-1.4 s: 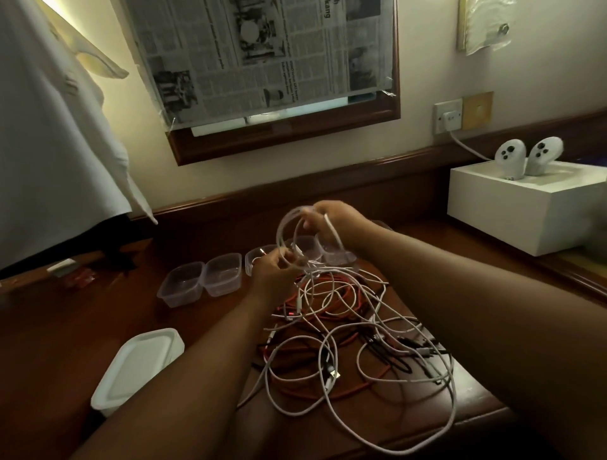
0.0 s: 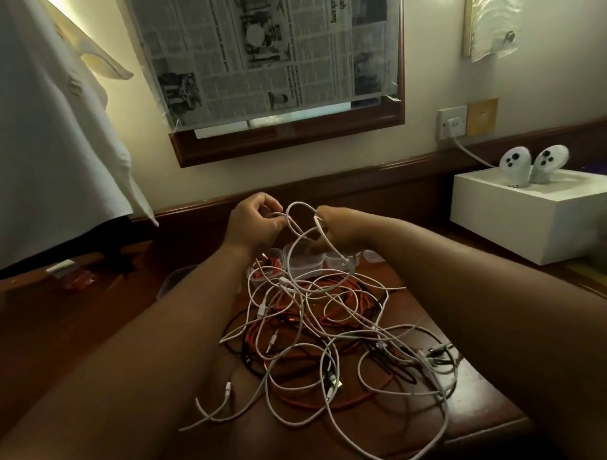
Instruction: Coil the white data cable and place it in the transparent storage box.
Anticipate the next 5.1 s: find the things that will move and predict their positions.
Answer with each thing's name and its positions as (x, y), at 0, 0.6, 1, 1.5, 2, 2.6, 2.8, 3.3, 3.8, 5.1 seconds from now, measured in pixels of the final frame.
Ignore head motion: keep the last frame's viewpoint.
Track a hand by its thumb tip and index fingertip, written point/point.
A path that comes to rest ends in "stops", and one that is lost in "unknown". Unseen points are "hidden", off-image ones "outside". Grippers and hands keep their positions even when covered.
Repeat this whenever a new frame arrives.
white data cable: (305, 230) (330, 195) (314, 240) (323, 416) (331, 452) (320, 269) (327, 384) (300, 394) (266, 426) (324, 296)
left hand: (285, 218)/(281, 212) (260, 229)/(270, 253) (250, 206)/(267, 225) (281, 241)/(284, 272) (259, 259)/(264, 286) (287, 237)/(318, 230) (283, 237)/(314, 238) (293, 291)/(308, 301) (291, 331)/(295, 336) (335, 394)/(346, 409)
right hand: (310, 246)/(316, 231) (332, 189)/(334, 200) (306, 268)/(309, 269) outside/(273, 373) (384, 378)/(385, 382) (314, 289)/(327, 239) (280, 305)/(268, 309) (283, 225)/(276, 260) (287, 315)/(307, 348) (286, 329)/(285, 334)

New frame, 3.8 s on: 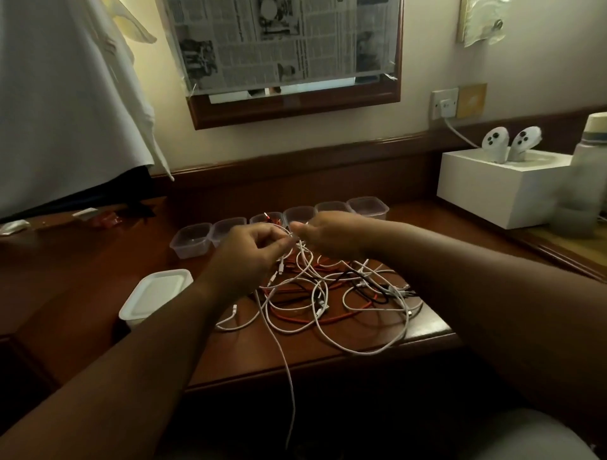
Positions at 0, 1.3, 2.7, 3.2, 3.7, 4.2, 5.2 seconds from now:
white data cable: (270, 304) (318, 215) (295, 254) (287, 263) (287, 235) (278, 287) (289, 297)
left hand: (292, 237)/(294, 243) (323, 289)/(330, 301) (280, 272)/(293, 277) (273, 260)/(289, 276) (287, 271)/(303, 268) (294, 285)/(278, 276) (269, 243)/(291, 261)
right hand: (289, 226)/(303, 254) (288, 235)/(287, 241) (280, 263)/(308, 280) (271, 244)/(239, 267) (274, 221)/(251, 205) (267, 271)/(283, 305) (274, 243)/(280, 274)

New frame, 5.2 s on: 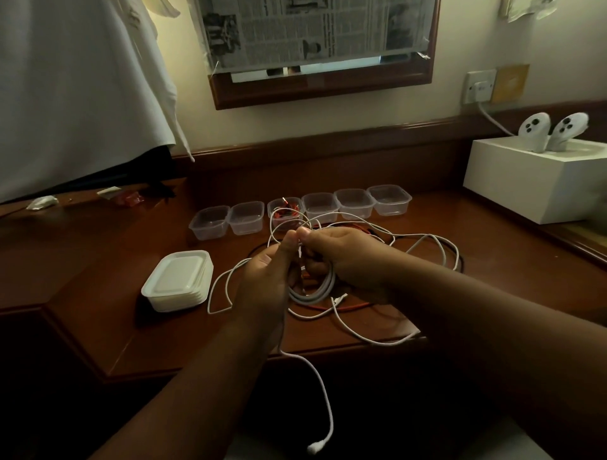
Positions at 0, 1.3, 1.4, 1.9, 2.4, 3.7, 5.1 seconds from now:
white data cable: (311, 283) (308, 282) (313, 285) (318, 297) (309, 276) (332, 245) (347, 236)
left hand: (294, 226)/(314, 247) (318, 261)/(295, 251) (315, 260)/(305, 262) (311, 256)/(313, 273) (302, 242)/(294, 269) (300, 228)/(321, 241) (330, 259)/(336, 270)
right hand: (298, 227)/(303, 259) (293, 230)/(306, 280) (295, 226)/(310, 277) (294, 231)/(306, 260) (302, 223)/(302, 242) (333, 187)/(331, 193) (354, 182)/(350, 192)

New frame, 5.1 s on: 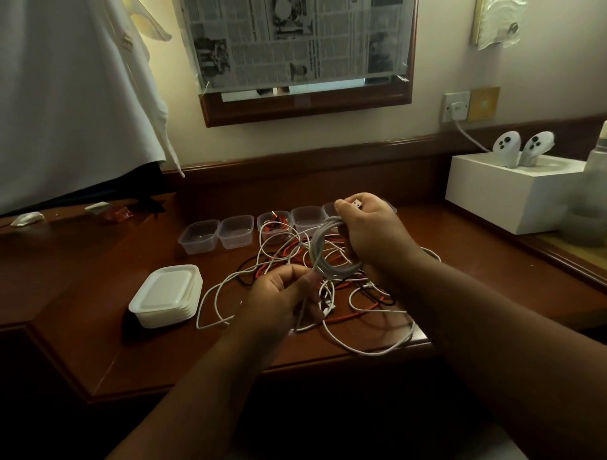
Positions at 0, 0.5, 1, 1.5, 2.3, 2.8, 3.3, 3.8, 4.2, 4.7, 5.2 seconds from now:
white data cable: (332, 249) (317, 240) (306, 246) (302, 259) (299, 251) (268, 234) (236, 212) (240, 223) (243, 226) stops
white data cable: hidden hidden hidden hidden hidden hidden hidden hidden hidden (278, 227) (272, 185)
left hand: (316, 271)/(322, 282) (295, 241)/(318, 256) (295, 251)/(302, 245) (298, 276)/(302, 242) (289, 257)/(273, 238) (258, 246)/(258, 239) (229, 218)/(231, 218) (232, 223)/(227, 226) (240, 218)/(237, 221) (267, 214)/(273, 234) (251, 133)/(262, 145)
right hand: (338, 198)/(334, 207) (344, 202)/(332, 218) (315, 218)/(317, 228) (307, 242)/(315, 238) (313, 245)/(310, 258) (277, 236)/(278, 239) (269, 250)/(268, 224) (270, 255)/(274, 244) (270, 256)/(272, 245) (286, 242)/(285, 244) (287, 222)/(287, 221)

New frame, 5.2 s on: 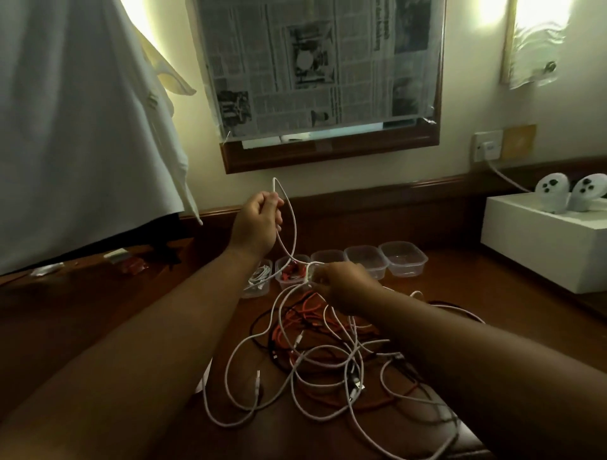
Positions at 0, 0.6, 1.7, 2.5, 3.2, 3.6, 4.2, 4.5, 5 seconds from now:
white data cable: (292, 245) (300, 251) (322, 194) (310, 214) (316, 251) (342, 351) (323, 327) (321, 259) (357, 312)
left hand: (270, 192)/(282, 204) (267, 214)/(273, 225) (260, 203)/(269, 214) (286, 191)/(305, 213) (321, 227)/(333, 218) (341, 424)/(410, 319) (334, 279)/(340, 286) (300, 246)/(309, 247) (358, 337)/(369, 341)
right hand: (309, 285)/(309, 282) (342, 244)/(337, 251) (372, 248)/(366, 259) (342, 287)/(344, 298) (355, 243)/(349, 260) (376, 261)/(379, 289) (344, 292)/(337, 308) (346, 277)/(356, 303) (344, 281)/(337, 287)

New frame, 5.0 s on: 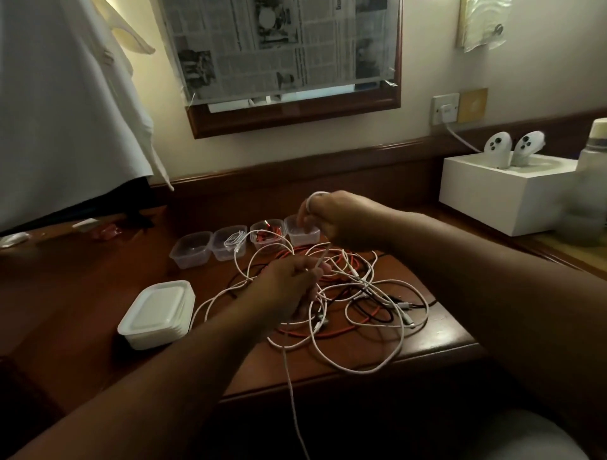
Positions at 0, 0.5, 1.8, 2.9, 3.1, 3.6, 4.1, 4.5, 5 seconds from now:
white data cable: (318, 247) (304, 260) (317, 250) (291, 293) (315, 299) (302, 286) (298, 252) (300, 255) (304, 259)
left hand: (318, 267)/(329, 270) (291, 252)/(297, 257) (299, 282)/(301, 285) (309, 297)/(297, 277) (319, 301)/(313, 282) (314, 283)/(298, 294) (285, 234)/(288, 256) (292, 239)/(289, 262) (293, 240)/(294, 264)
right hand: (306, 221)/(300, 227) (291, 248)/(300, 272) (296, 266)/(310, 279) (284, 262)/(301, 306) (290, 254)/(295, 327) (293, 249)/(294, 299) (298, 245)/(290, 238) (300, 245)/(293, 244) (307, 255)/(305, 245)

